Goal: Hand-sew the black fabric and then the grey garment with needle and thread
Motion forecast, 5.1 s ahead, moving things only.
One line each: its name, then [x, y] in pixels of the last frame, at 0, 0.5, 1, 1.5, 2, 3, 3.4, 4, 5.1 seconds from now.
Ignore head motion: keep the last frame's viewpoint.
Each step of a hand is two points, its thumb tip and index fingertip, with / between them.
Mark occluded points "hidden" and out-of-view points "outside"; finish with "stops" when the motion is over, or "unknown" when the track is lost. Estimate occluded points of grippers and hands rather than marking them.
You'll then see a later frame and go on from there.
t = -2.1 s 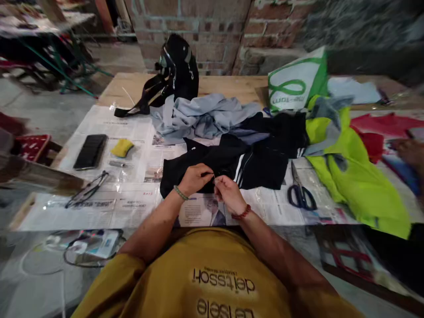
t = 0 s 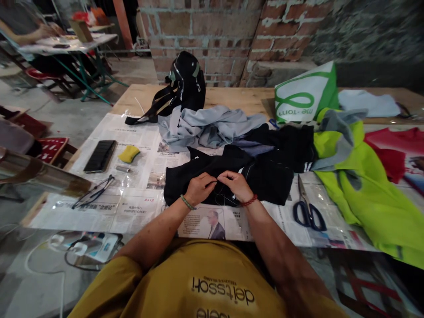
sewing needle with thread: [218, 179] [218, 180] [219, 177] [224, 175] [234, 170] [265, 129] [270, 121] [284, 111] [220, 171]
left hand: [215, 182]/[217, 182] [215, 183]/[217, 183] [214, 180]/[215, 180] [217, 187]/[219, 190] [216, 183]/[215, 186] [215, 184]/[214, 186] [215, 184]/[215, 187] [215, 184]/[215, 186] [195, 186]/[208, 182]
right hand: [218, 177]/[218, 179] [219, 176]/[221, 176] [221, 173]/[221, 176] [230, 165]/[231, 169] [240, 162]/[241, 162] [278, 119]/[282, 120] [289, 107]/[295, 105] [305, 98]/[311, 96] [221, 168]/[222, 169]

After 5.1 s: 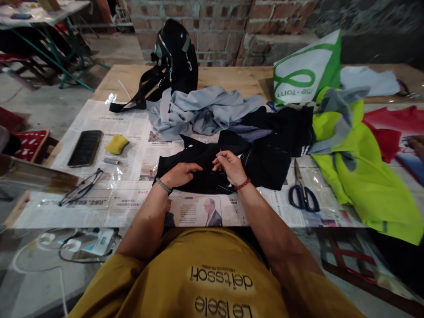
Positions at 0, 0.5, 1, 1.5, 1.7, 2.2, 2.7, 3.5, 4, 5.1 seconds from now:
sewing needle with thread: [216, 159] [216, 159] [209, 168] [209, 169] [209, 169] [215, 170] [216, 169] [223, 154] [208, 166] [208, 166]
left hand: [190, 176]/[204, 171] [204, 173]/[206, 173] [207, 173]/[208, 172] [207, 171]/[207, 171] [207, 171]/[208, 171] [212, 174]/[215, 174] [213, 173]/[217, 174] [210, 170]/[209, 171] [207, 167]/[207, 168] [208, 166]/[208, 167]
right hand: [217, 155]/[217, 156] [218, 156]/[217, 155] [215, 166]/[209, 167] [214, 167]/[210, 169] [216, 167]/[210, 168] [217, 165]/[216, 159] [214, 160]/[219, 168] [226, 157]/[222, 155] [206, 172]/[207, 169] [210, 166]/[209, 167]

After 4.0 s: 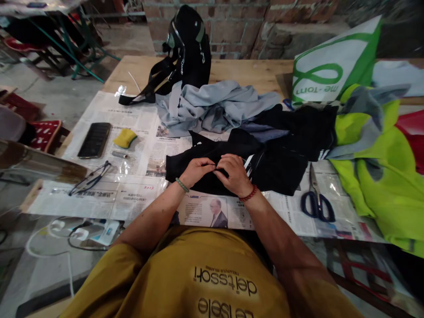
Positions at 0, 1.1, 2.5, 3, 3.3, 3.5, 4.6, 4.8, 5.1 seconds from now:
sewing needle with thread: [217, 166] [217, 166] [230, 163] [238, 151] [263, 121] [276, 106] [352, 47] [362, 40] [269, 116]
right hand: [214, 171]/[215, 169] [219, 166]/[218, 167] [237, 152]/[240, 154] [250, 137]/[247, 142] [279, 105]/[278, 110] [296, 94]/[297, 94] [388, 36]/[381, 36] [409, 19]/[391, 23] [270, 107]/[273, 109]

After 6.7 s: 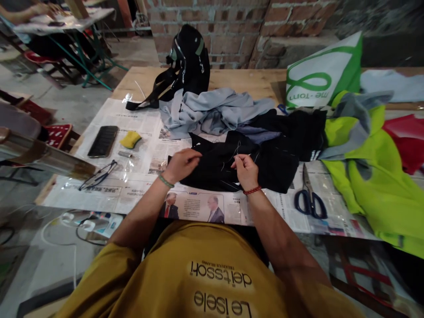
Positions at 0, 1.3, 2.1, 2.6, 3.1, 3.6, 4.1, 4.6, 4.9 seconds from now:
sewing needle with thread: [235, 159] [216, 176] [215, 175] [218, 175] [216, 172] [215, 162] [214, 163] [214, 164] [217, 161]
left hand: [197, 159]/[202, 157] [211, 170]/[212, 168] [211, 171]/[213, 170] [215, 175]/[218, 175] [211, 170]/[215, 169] [210, 168]/[215, 169] [211, 168]/[212, 168] [213, 170]/[212, 171] [212, 176]/[212, 176]
right hand: [236, 157]/[233, 159] [217, 180]/[213, 178] [217, 179]/[213, 179] [219, 178]/[215, 178] [219, 175]/[218, 174] [213, 163]/[213, 164] [215, 157]/[218, 160] [213, 160]/[217, 161] [215, 153]/[221, 156]

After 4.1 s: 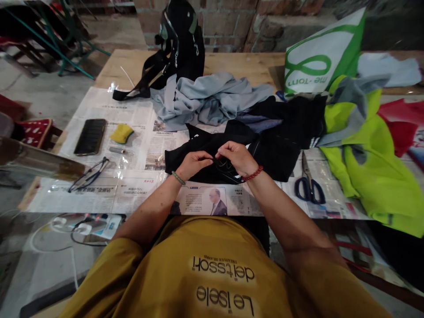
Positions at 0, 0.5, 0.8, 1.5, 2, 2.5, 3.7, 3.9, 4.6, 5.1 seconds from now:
sewing needle with thread: [216, 155] [216, 157] [219, 153] [234, 116] [269, 73] [292, 43] [230, 157] [219, 161] [217, 166] [218, 166]
left hand: [213, 161]/[213, 161] [215, 163]/[214, 164] [214, 169]/[214, 169] [213, 164]/[211, 166] [213, 164]/[211, 166] [214, 164]/[212, 167] [214, 170]/[215, 170] stops
right hand: [217, 149]/[220, 152] [215, 152]/[220, 153] [216, 145]/[223, 147] [244, 101]/[246, 107] [277, 62]/[280, 61] [303, 27]/[304, 30] [234, 158]/[226, 158] [227, 161]/[218, 163] [224, 165]/[216, 167] [223, 163]/[218, 164]

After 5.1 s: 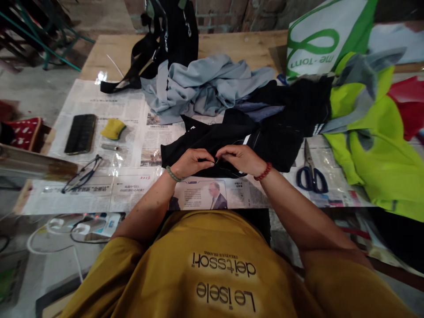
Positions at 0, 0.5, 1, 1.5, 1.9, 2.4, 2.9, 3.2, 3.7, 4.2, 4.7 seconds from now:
sewing needle with thread: [216, 159] [215, 155] [216, 153] [218, 152] [216, 152] [235, 133] [213, 160] [213, 160] [217, 159] [215, 157] [231, 148]
left hand: [215, 164]/[216, 165] [215, 164]/[217, 165] [215, 160]/[217, 160] [216, 158]/[218, 159] [215, 156]/[216, 157] stops
right hand: [222, 156]/[216, 157] [212, 150]/[216, 154] [214, 149]/[218, 155] [217, 147]/[221, 154] [216, 149]/[221, 157] [237, 137]/[232, 130] [213, 164]/[212, 160] [215, 160]/[215, 160] [220, 161]/[218, 163] [217, 157]/[216, 158] [233, 145]/[232, 147]

